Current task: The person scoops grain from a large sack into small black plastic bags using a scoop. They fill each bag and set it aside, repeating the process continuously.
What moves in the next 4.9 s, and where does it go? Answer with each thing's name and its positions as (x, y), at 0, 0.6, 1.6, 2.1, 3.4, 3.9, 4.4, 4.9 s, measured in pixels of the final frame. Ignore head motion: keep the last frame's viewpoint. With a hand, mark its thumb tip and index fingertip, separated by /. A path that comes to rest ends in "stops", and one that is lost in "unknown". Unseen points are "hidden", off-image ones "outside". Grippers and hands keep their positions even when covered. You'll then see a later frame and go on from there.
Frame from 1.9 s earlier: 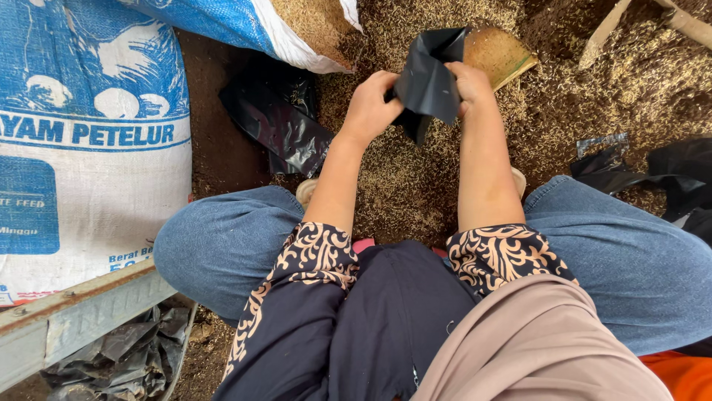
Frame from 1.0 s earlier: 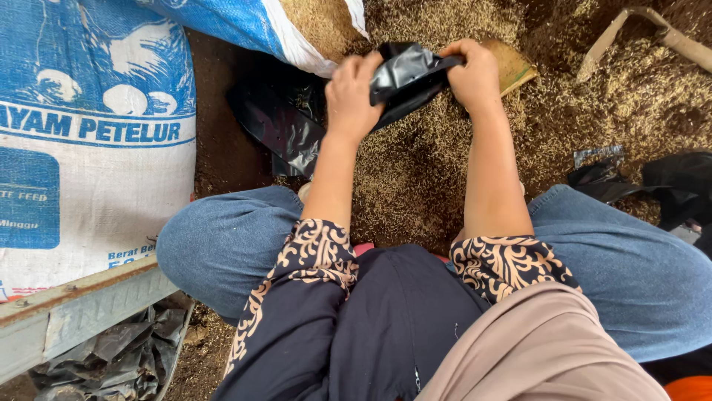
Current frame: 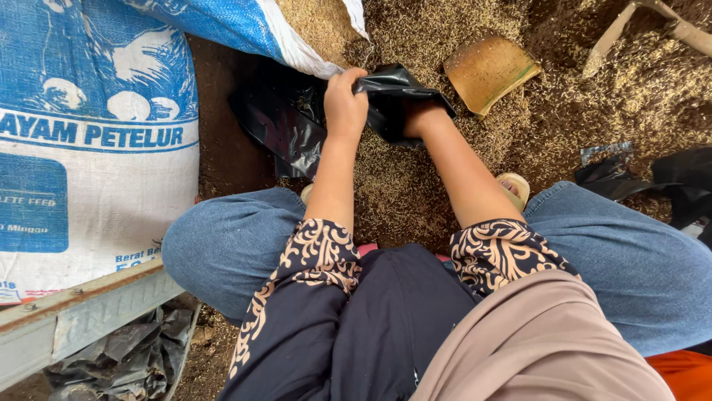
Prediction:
small black plastic bag: (395, 100) (403, 75) (385, 94) (399, 31) (432, 69) (434, 50) (407, 50) (409, 69)
yellow plastic scoop: (489, 72) (489, 72) (502, 82) (501, 87) (521, 35) (513, 63) (459, 14) (529, 104)
left hand: (357, 88)/(361, 72) (364, 56)/(355, 48) (377, 120)/(367, 122) (451, 104)/(426, 97) (418, 40)/(408, 47) (453, 58)/(458, 49) (394, 57)/(393, 44) (358, 117)/(349, 121)
right hand: (388, 125)/(392, 108) (467, 56)/(452, 40) (524, 114)/(535, 65) (496, 115)/(525, 82) (540, 33)/(561, 15) (521, 59)/(536, 51) (430, 53)/outside (548, 117)/(577, 62)

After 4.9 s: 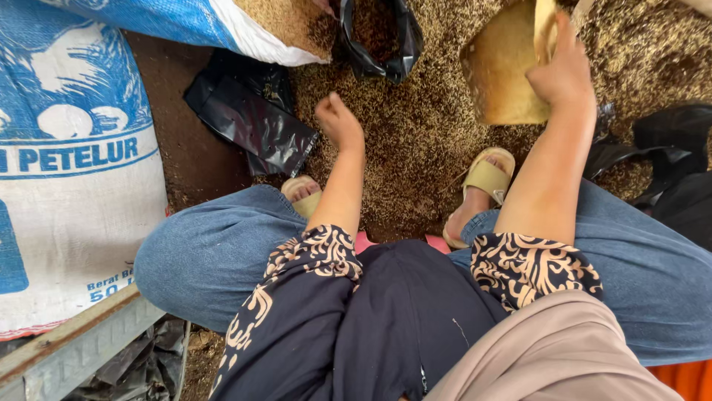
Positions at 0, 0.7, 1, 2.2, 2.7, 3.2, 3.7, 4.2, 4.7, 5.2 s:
small black plastic bag: (378, 36) (378, 36) (378, 36) (386, 21) (391, 20) (390, 18) (390, 18) (390, 18) (397, 20) (410, 73)
yellow plastic scoop: (512, 65) (449, 106) (445, 105) outside (523, 9) (477, 36) stops
left hand: (333, 94)/(324, 98) (393, 102)/(372, 118) (421, 94)/(413, 86) (368, 30)/(365, 35) (358, 26)/(357, 32) (374, 82)/(345, 66) (386, 116)/(372, 84) (351, 57)/(351, 60) (350, 20)/(339, 22) (374, 44)/(364, 43)
right hand: (532, 78)/(560, 14) (456, 121)/(477, 83) (451, 114)/(466, 83) (403, 9)/outside (533, 12)/(580, 15) (429, 86)/(445, 76) (395, 102)/(409, 80) (432, 41)/(430, 45) (459, 17)/(457, 9) (455, 45)/(455, 43)

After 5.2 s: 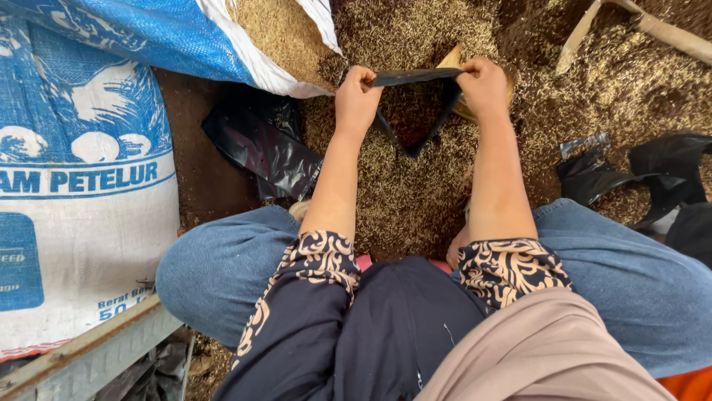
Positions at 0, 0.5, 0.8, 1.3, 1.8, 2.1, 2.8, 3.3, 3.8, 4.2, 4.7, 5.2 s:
small black plastic bag: (414, 107) (410, 107) (401, 118) (434, 110) (433, 115) (426, 115) (415, 111) (423, 101) (422, 105) (431, 107) (419, 114) (400, 109)
left hand: (380, 82)/(372, 81) (378, 73)/(373, 73) (386, 98)/(381, 103) (447, 122)/(441, 124) (392, 120)/(392, 104) (392, 108)/(392, 95) (385, 114)/(379, 113) (418, 99)/(392, 88) (396, 91)/(393, 88) (414, 85)/(414, 70) (409, 72)/(401, 74) (374, 124)/(359, 91)
right hand: (456, 83)/(456, 81) (455, 84)/(459, 90) (415, 107)/(417, 111) (434, 105)/(421, 113) (447, 78)/(431, 87) (427, 79)/(424, 87) (415, 88)/(416, 90) (406, 108)/(399, 113) (389, 109)/(384, 119) (450, 102)/(451, 103) (450, 107)/(452, 112) (425, 102)/(439, 53)

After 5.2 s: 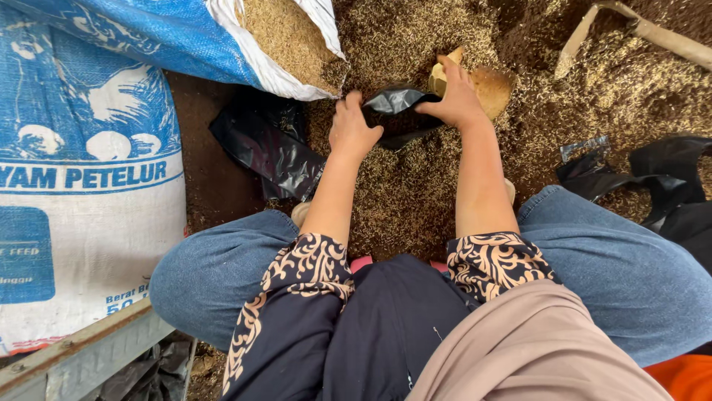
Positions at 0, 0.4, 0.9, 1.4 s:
small black plastic bag: (400, 116) (420, 116) (417, 118) (411, 85)
left hand: (375, 130)/(359, 98) (394, 109)/(389, 101) (426, 138)/(424, 136) (380, 76)/(386, 76)
right hand: (424, 108)/(438, 62) (450, 104)/(448, 99) (417, 138)/(420, 114) (434, 97)/(423, 93)

